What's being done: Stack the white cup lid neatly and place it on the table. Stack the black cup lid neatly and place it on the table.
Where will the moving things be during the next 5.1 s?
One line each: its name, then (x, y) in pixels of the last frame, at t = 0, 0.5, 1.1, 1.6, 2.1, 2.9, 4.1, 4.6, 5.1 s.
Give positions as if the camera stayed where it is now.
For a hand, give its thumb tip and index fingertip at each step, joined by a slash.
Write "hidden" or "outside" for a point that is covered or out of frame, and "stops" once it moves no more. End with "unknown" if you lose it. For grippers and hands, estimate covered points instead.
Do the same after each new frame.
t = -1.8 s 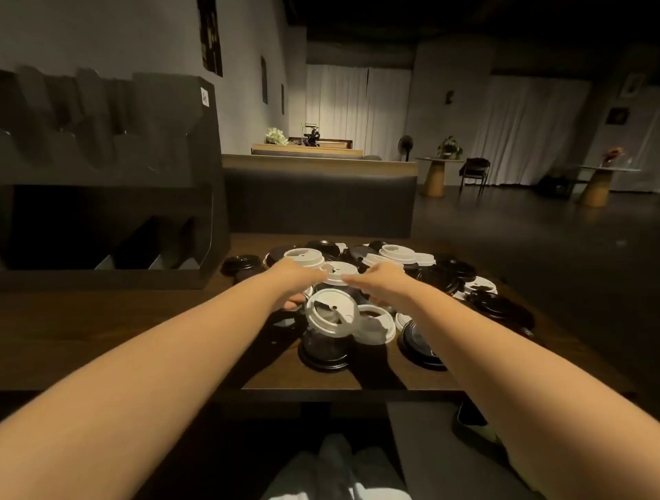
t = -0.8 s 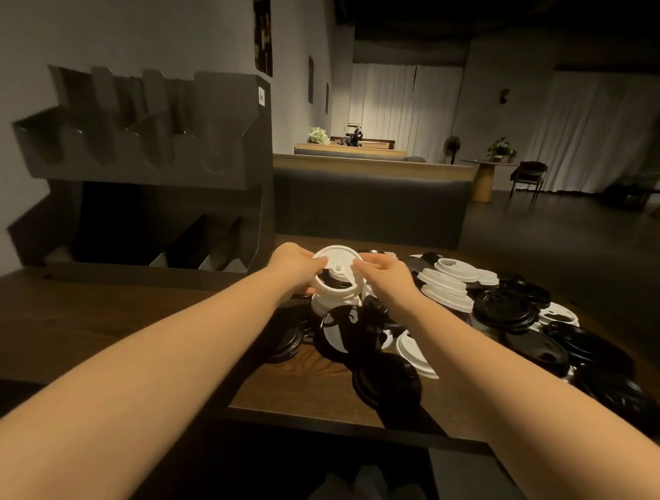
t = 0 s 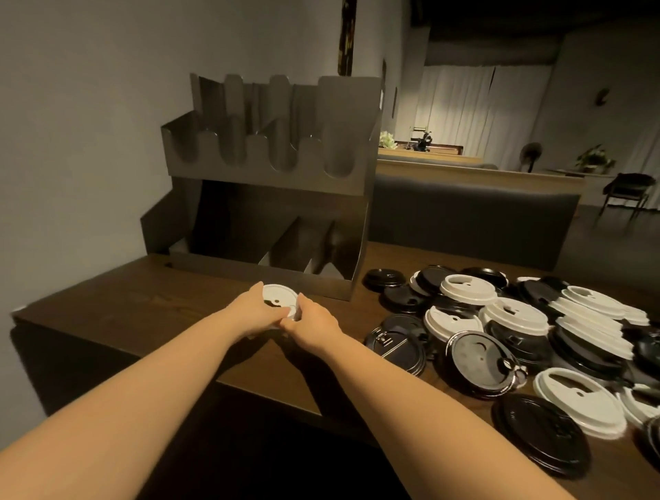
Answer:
white cup lid: (279, 299) (263, 315) (257, 316) stops
black flip-tab cup lid: (395, 350) (395, 350) (395, 350) (385, 339) (336, 296) (298, 316) (283, 314) stops
black cup lid with stopper: (485, 363) (485, 363) (485, 363) (485, 363) (485, 363) (485, 363) (472, 341) (382, 298) (348, 310)
left hand: (288, 306)/(262, 280) (260, 282)/(246, 280) (382, 333)/(360, 310) (380, 341)/(374, 341) (336, 296)/(313, 274) (296, 309)/(290, 297) (482, 363)/(463, 306) (373, 286)/(358, 269) (340, 308)/(326, 289)
right hand: (276, 316)/(296, 292) (270, 298)/(290, 279) (382, 287)/(387, 311) (394, 328)/(406, 321) (359, 294)/(356, 279) (316, 318)/(316, 304) (471, 320)/(469, 313) (399, 299)/(392, 307) (357, 313)/(365, 301)

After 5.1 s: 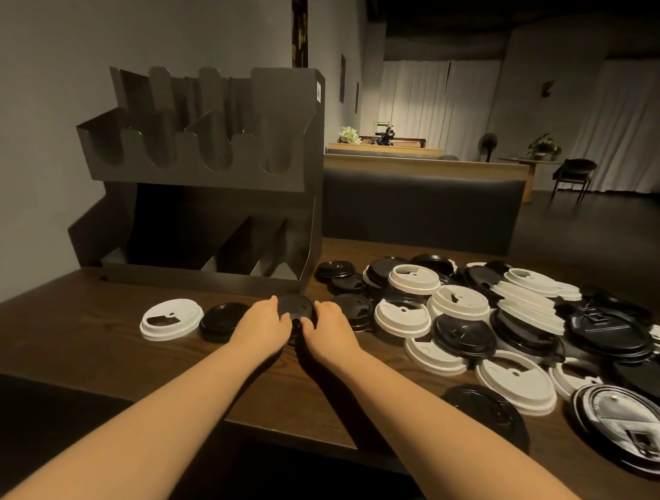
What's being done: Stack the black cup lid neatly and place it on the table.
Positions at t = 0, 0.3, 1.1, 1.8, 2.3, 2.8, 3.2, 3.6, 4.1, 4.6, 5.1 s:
black cup lid with stopper: (295, 311) (296, 319) (291, 324) stops
black flip-tab cup lid: (488, 415) (488, 415) (488, 415) (481, 418) (491, 373) (508, 366) (505, 331) (506, 293) (498, 285) (499, 296) (497, 298)
black flip-tab cup lid: (619, 427) (619, 427) (619, 427) (619, 427) (619, 427) (583, 398) (571, 332) (524, 302) (490, 284) (490, 296) (486, 297)
left hand: (287, 311)/(273, 292) (290, 302)/(281, 291) (461, 345)/(440, 311) (506, 440)/(451, 367) (500, 390)/(452, 322) (513, 353)/(469, 328) (499, 322)/(479, 302) (501, 274)/(500, 272) (469, 266)/(479, 269) (484, 261)/(474, 274) (494, 289)/(487, 281)
right hand: (303, 314)/(313, 301) (299, 312)/(299, 307) (453, 350)/(446, 347) (495, 392)/(493, 385) (504, 379)/(496, 342) (557, 399)/(587, 363) (545, 326)/(562, 300) (552, 260)/(535, 280) (528, 269)/(508, 300) (504, 285)/(498, 269) (523, 288)/(519, 278)

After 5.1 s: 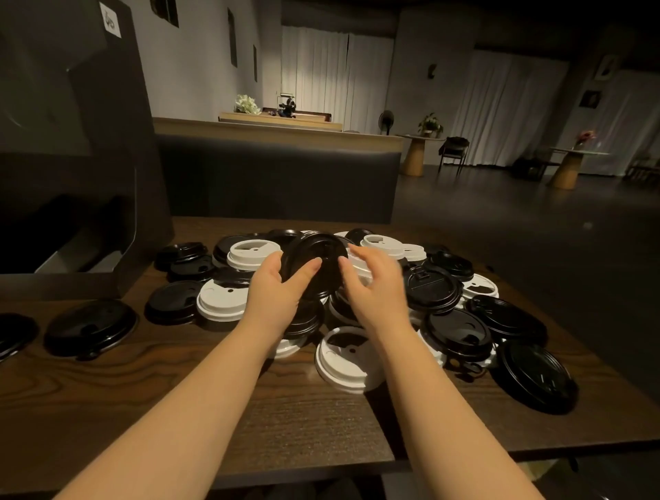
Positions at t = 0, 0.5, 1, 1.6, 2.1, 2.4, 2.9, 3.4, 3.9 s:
black flip-tab cup lid: (313, 266) (314, 267) (309, 257) (329, 263) (316, 262) (321, 261) (314, 266) (305, 266) (309, 280)
black flip-tab cup lid: (315, 266) (315, 267) (311, 257) (333, 263) (316, 262) (321, 261) (314, 266) (305, 266) (309, 281)
black flip-tab cup lid: (432, 288) (414, 275) (366, 252) (343, 263) (317, 261) (321, 260) (314, 267) (304, 266) (308, 280)
left hand: (317, 257)/(314, 249) (307, 238)/(311, 249) (300, 249)/(311, 241) (316, 260)/(335, 250) (294, 242)/(304, 229) (320, 254)/(309, 229) (304, 252)/(304, 241) (296, 256)/(297, 245) (300, 253)/(301, 249)
right hand: (347, 252)/(349, 242) (394, 282)/(435, 254) (391, 245)/(396, 227) (360, 256)/(359, 248) (334, 260)/(347, 244) (339, 262)/(342, 245) (333, 265)/(331, 250) (320, 274)/(322, 248) (323, 283)/(323, 256)

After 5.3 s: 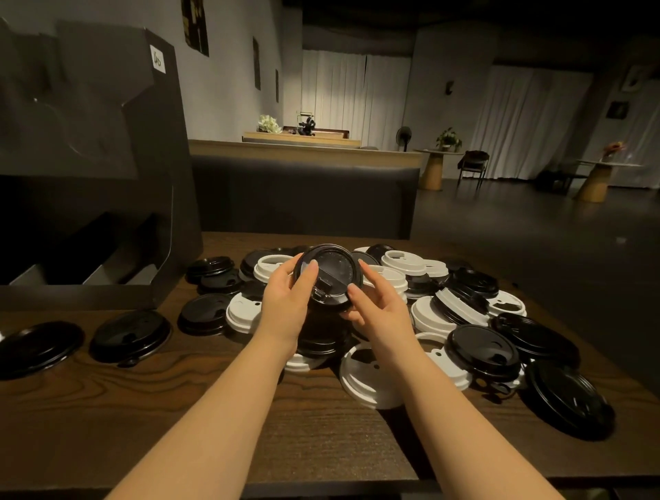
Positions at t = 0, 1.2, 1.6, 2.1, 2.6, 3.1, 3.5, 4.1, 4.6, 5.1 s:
black flip-tab cup lid: (328, 275) (336, 277) (333, 276) (333, 278) (332, 278) (331, 277) (328, 269) (235, 262) (142, 277) (63, 299)
black flip-tab cup lid: (328, 275) (336, 277) (333, 276) (333, 278) (332, 278) (331, 277) (328, 269) (235, 262) (143, 274) (63, 295)
black flip-tab cup lid: (328, 274) (336, 276) (333, 276) (333, 277) (332, 277) (331, 276) (328, 268) (236, 261) (144, 271) (64, 290)
left hand: (320, 252)/(312, 248) (328, 267)/(321, 251) (327, 267)/(318, 246) (325, 272)/(318, 251) (323, 272)/(316, 251) (322, 273)/(317, 252) (319, 260)/(310, 242) (211, 247)/(215, 236) (99, 262)/(114, 259) (6, 275)/(24, 288)
right hand: (345, 286)/(355, 258) (353, 281)/(364, 256) (352, 285)/(358, 257) (351, 290)/(357, 260) (349, 291)/(370, 256) (348, 288)/(390, 251) (347, 280)/(352, 255) (237, 271)/(256, 242) (136, 284)/(163, 261) (76, 324)/(69, 287)

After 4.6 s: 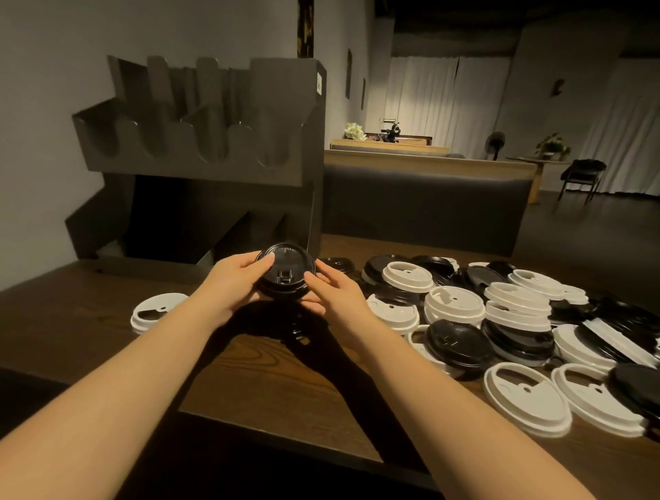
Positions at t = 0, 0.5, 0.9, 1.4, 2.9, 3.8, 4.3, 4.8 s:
black flip-tab cup lid: (285, 272) (224, 283) (226, 298) (232, 312) (225, 317) (225, 317) (225, 317) hidden
black flip-tab cup lid: (285, 270) (224, 280) (226, 294) (232, 308) (225, 314) (225, 314) (225, 314) hidden
black flip-tab cup lid: (285, 267) (224, 276) (227, 290) (232, 303) (224, 311) (224, 311) (224, 311) hidden
left hand: (271, 258)/(278, 256) (204, 261)/(209, 272) (207, 274)/(209, 288) (207, 287)/(204, 285) (313, 262)/(312, 281) (469, 304)/(464, 287) (488, 312)/(487, 291) (514, 318)/(508, 303)
right hand: (301, 281)/(313, 262) (252, 307)/(244, 276) (256, 313)/(248, 279) (252, 318)/(251, 285) (325, 276)/(311, 289) (533, 305)/(505, 313) (557, 307)/(525, 319) (609, 324)/(589, 324)

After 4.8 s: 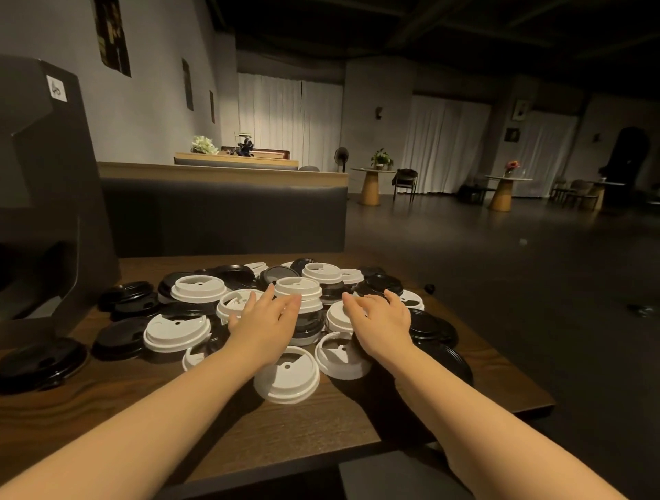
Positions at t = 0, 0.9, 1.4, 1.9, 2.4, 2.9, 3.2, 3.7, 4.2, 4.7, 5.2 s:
black cup lid with stopper: (377, 336) (359, 328) (344, 324) (340, 325) (332, 331) (332, 331) (332, 331) hidden hidden hidden hidden
black flip-tab cup lid: (449, 362) (449, 362) (449, 362) (426, 375) (415, 353) (370, 349) (348, 347) (282, 342) (287, 340) (297, 337) (336, 326)
black flip-tab cup lid: (239, 346) (239, 346) (239, 346) (239, 346) (239, 346) (247, 357) (238, 360) (262, 316) (288, 324) (300, 325) (328, 315)
left hand: (285, 305)/(289, 292) (355, 321)/(335, 296) (331, 321)/(322, 295) (331, 329)/(319, 307) (291, 308)/(284, 296) (268, 337)/(227, 326) (258, 343)/(224, 316) (263, 289)/(269, 296) (270, 297)/(294, 305) (305, 304)/(305, 304) (330, 312)/(330, 297)
right hand: (346, 294)/(347, 297) (341, 348)/(375, 286) (399, 321)/(417, 307) (409, 337)/(427, 327) (422, 312)/(418, 311) (389, 305)/(385, 305) (376, 304)/(374, 307) (314, 294)/(310, 304) (316, 296)/(318, 299) (313, 296)/(319, 300) (342, 281)/(339, 287)

